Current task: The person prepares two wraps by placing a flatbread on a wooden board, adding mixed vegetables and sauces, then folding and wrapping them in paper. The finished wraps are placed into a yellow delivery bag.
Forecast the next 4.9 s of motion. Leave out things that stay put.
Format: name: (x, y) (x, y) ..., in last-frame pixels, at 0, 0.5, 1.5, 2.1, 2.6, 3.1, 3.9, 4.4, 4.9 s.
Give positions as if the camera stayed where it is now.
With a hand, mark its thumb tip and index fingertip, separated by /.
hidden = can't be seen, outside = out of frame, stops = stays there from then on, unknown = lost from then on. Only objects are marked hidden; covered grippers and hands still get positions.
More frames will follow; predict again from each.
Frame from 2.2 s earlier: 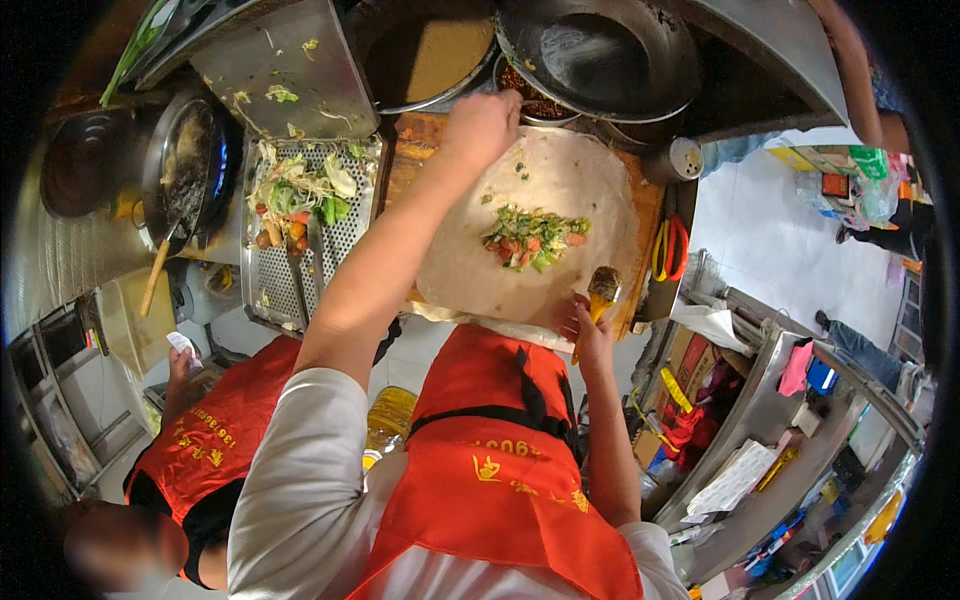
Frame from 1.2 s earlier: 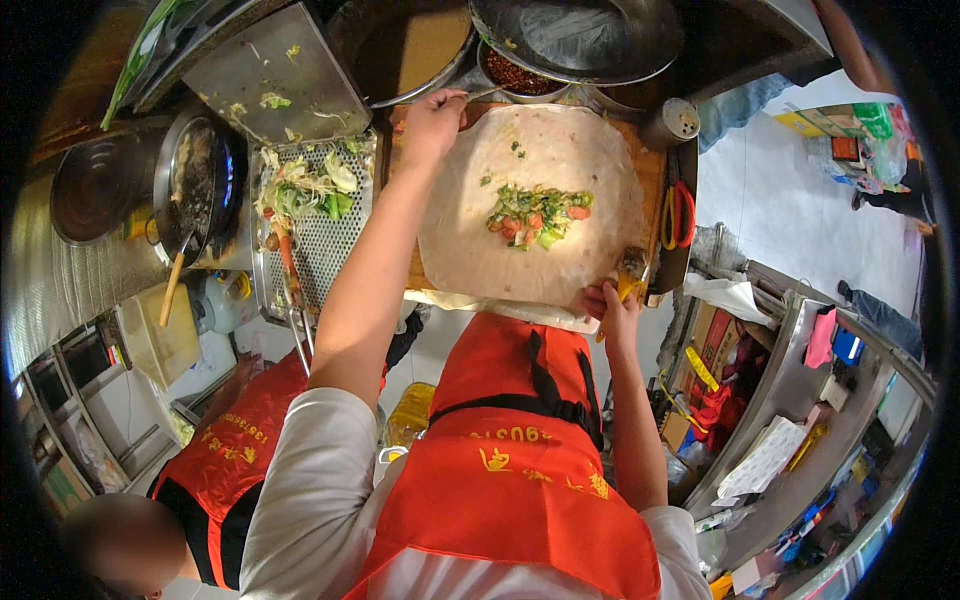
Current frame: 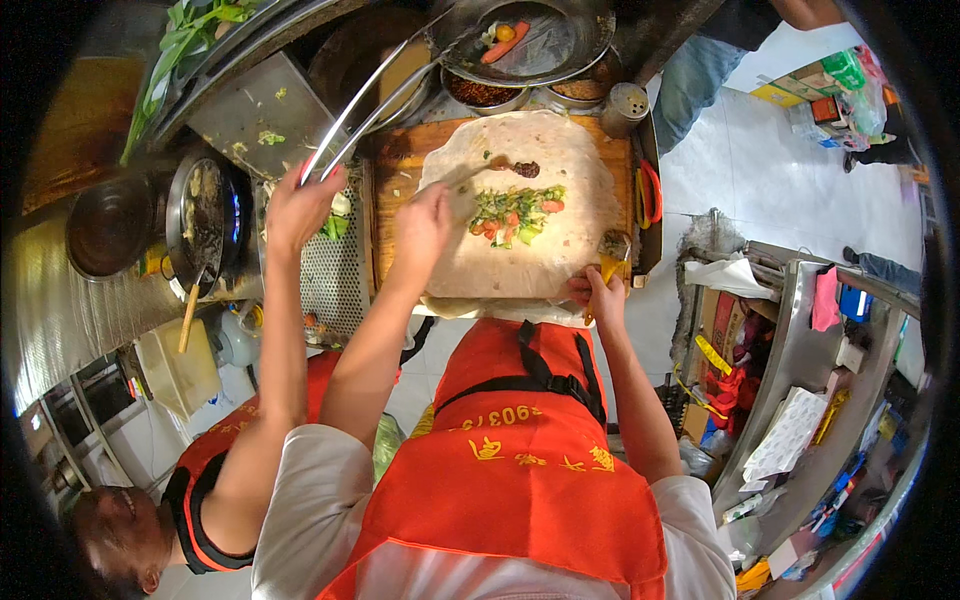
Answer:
metal sauce spoon: (486, 168) (465, 182) (476, 182) (485, 190) (450, 193) (452, 126) hidden hidden hidden
yellow-handled sauce brush: (610, 262) (616, 263) (612, 259) (610, 260) (609, 262) (610, 262) (582, 265) (504, 61) (508, 76)
left hand: (447, 194)/(445, 186) (433, 197)/(435, 196) (457, 193)/(456, 188) (456, 200)/(457, 200) (424, 209)/(426, 209) (429, 127)/(432, 122) (556, 307)/(558, 319) (496, 75)/(512, 89) (451, 295)/(445, 294)
right hand: (590, 267)/(582, 271) (593, 268)/(588, 272) (591, 265)/(588, 267) (588, 267)/(584, 268) (588, 268)/(584, 271) (591, 266)/(586, 270) (561, 286)/(544, 285) (589, 317)/(581, 315) (569, 285)/(573, 271)

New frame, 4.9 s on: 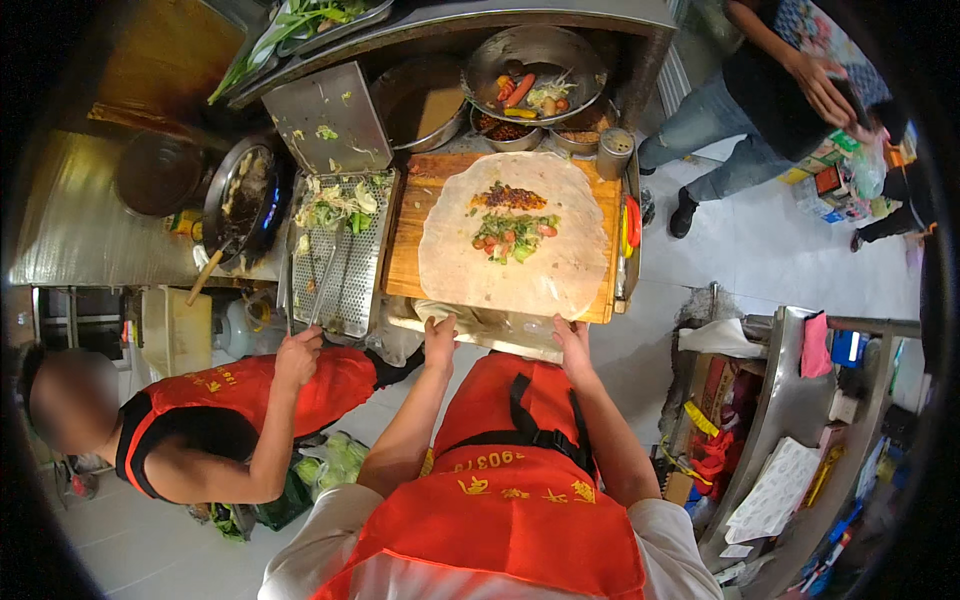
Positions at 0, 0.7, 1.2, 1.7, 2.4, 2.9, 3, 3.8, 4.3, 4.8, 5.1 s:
flatbread wrap with vegetable filling: (513, 234) (514, 250) (523, 219) (519, 212) (522, 208) (520, 221) (519, 223) (515, 237) (516, 219) (511, 228) (510, 233)
left hand: (448, 308)/(443, 309) (451, 308)/(457, 309) (473, 184)/(488, 186) (516, 194)/(519, 179) (517, 211)/(517, 192) (517, 276)/(516, 248) (515, 288)/(516, 259) (479, 242)/(477, 239) (517, 231)/(515, 209) (507, 294)/(510, 264) (506, 300)/(510, 273)
right hand: (558, 315)/(565, 307) (573, 333)/(562, 331) (581, 193)/(574, 194) (534, 216)/(537, 202) (523, 229)/(531, 208) (522, 279)/(525, 254) (523, 289)/(525, 263) (565, 254)/(570, 251) (534, 221)/(540, 199) (512, 293)/(515, 260) (516, 303)/(518, 272)

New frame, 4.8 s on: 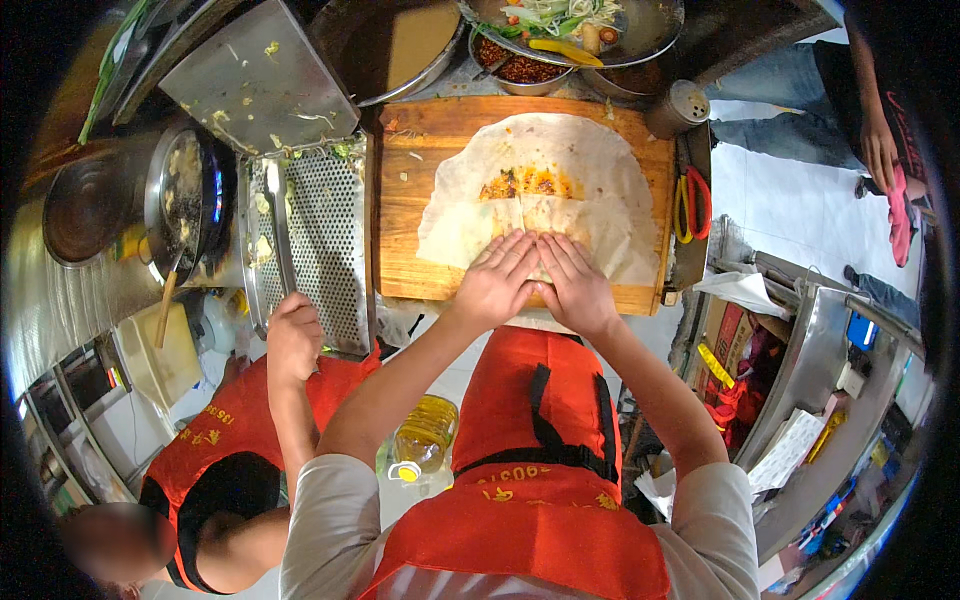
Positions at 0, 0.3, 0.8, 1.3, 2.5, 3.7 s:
flatbread wrap with vegetable filling: (537, 202) (536, 208) (540, 214) (540, 193) (575, 194) (548, 178)
left hand: (534, 283)/(536, 247) (532, 291)/(537, 258) (526, 293)/(540, 268) (528, 210)/(527, 202) (531, 237)/(523, 233) (535, 238)/(536, 202)
right hand: (540, 282)/(542, 241) (545, 292)/(547, 256) (554, 297)/(551, 269) (551, 235)/(552, 208) (592, 268)/(596, 268) (572, 207)/(576, 198)

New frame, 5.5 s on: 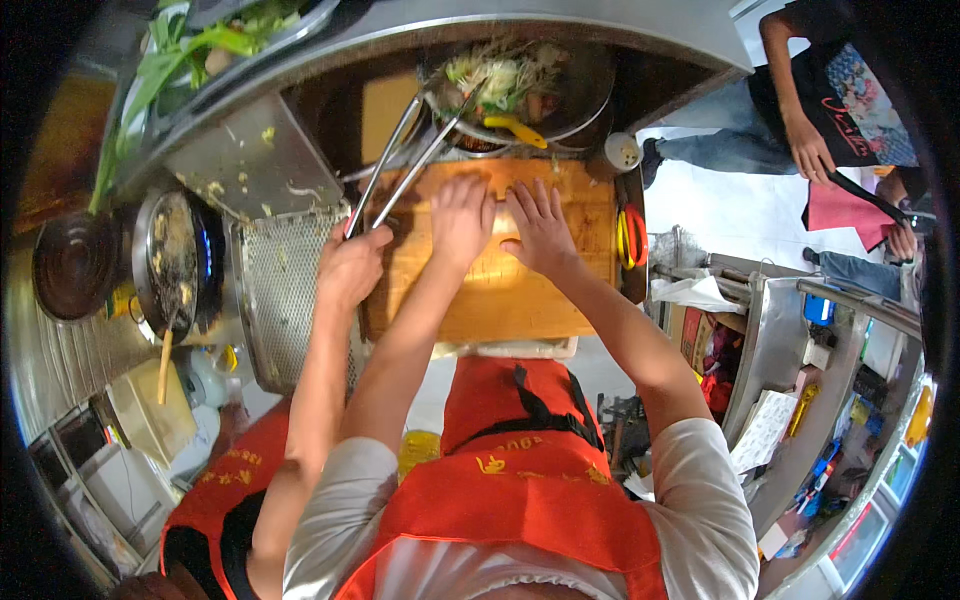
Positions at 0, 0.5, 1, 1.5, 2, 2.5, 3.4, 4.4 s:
flatbread wrap with vegetable filling: (499, 206) (509, 274) (636, 420) (742, 435) (735, 425) (743, 432) (742, 435) hidden
printed wrapping paper sheet: (762, 435) (762, 435) (762, 435) (762, 435) (744, 417) (760, 425) (760, 425) (751, 424)
left hand: (490, 212)/(483, 191) (503, 289)/(512, 263) (631, 417)/(649, 412) (741, 429)/(749, 434) (756, 430)/(757, 419) (749, 432)/(758, 431) (742, 426)/(751, 432) (768, 409)/(766, 402)
right hand: (505, 251)/(510, 206) (523, 289)/(529, 263) (627, 427)/(636, 419) (730, 440)/(740, 442) (723, 439)/(734, 439) (733, 437)/(743, 433) (730, 445)/(749, 438) (757, 434)/(753, 433)

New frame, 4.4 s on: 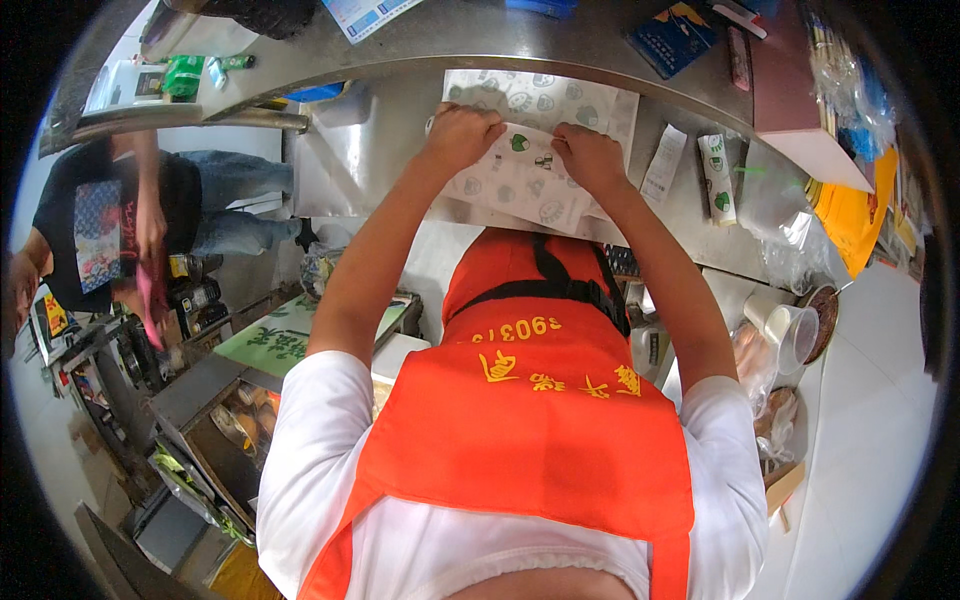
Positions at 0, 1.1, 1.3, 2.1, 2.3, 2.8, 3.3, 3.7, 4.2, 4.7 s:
printed wrapping paper sheet: (522, 168) (524, 170) (506, 163) (549, 163) (550, 167) (545, 172) (554, 174) (552, 178) (542, 146) (540, 122)
left hand: (500, 128)/(490, 130) (477, 122)/(483, 116) (422, 124)/(421, 127) (555, 193)/(549, 149) (546, 185)/(543, 140) (534, 163)/(536, 145) (546, 151)/(549, 124) (544, 139)/(546, 112) (520, 151)/(525, 109) (513, 132)/(523, 104)
right hand: (558, 140)/(564, 141) (560, 162)/(555, 124) (553, 161)/(554, 128) (548, 181)/(558, 133) (547, 182)/(560, 143) (550, 178)/(555, 138) (560, 160)/(559, 122) (552, 157)/(550, 122) (532, 149)/(534, 113) (716, 208)/(720, 203)

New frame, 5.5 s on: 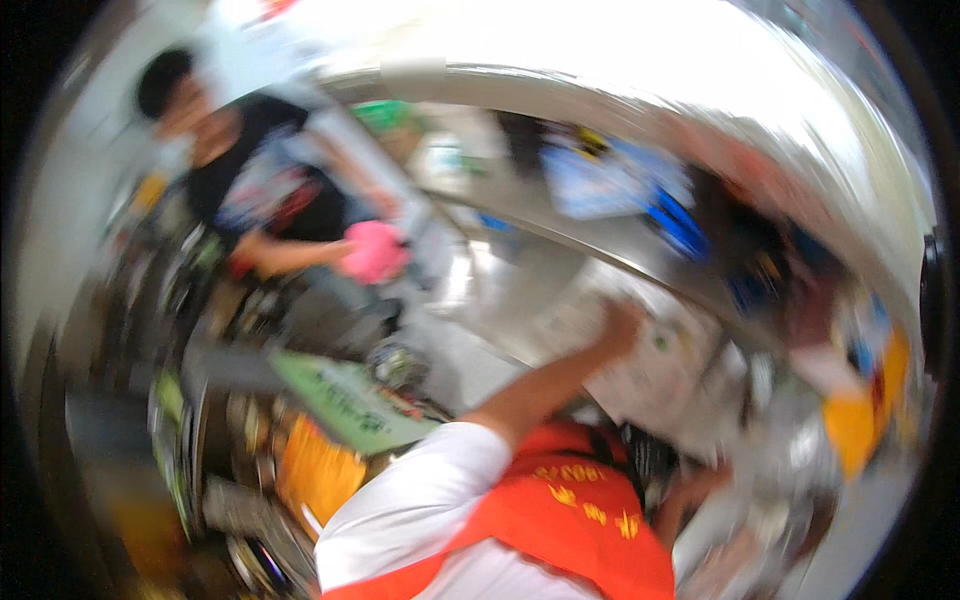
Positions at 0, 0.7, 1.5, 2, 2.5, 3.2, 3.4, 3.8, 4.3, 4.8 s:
flatbread wrap with vegetable filling: hidden hidden hidden hidden (682, 342) (580, 282) (627, 368) (662, 387) hidden hidden
printed wrapping paper sheet: (648, 333) (639, 330) (639, 330) (639, 330) (651, 340) (576, 310) (618, 378) (643, 388) (604, 360) hidden
clear plastic bag: (735, 450) (660, 370) (629, 378) (627, 396) (613, 418) (600, 376) (615, 403) (638, 398) stops
left hand: (628, 339)/(637, 313) (590, 345)/(636, 369) (632, 370)/(629, 384) (602, 337)/(596, 352) (640, 355)/(650, 324) (608, 327)/(608, 297) (625, 380)/(634, 354) (633, 389)/(647, 368) (616, 362)/(641, 346) (729, 391)/(744, 397)
right hand: (693, 425)/(697, 423) (684, 406)/(683, 415) (629, 398)/(632, 398) (667, 419)/(682, 411) (629, 436)/(640, 422) (641, 349)/(648, 341) (652, 346)/(652, 346) (685, 353)/(682, 359) (659, 368)/(669, 357) (627, 384)/(632, 373)

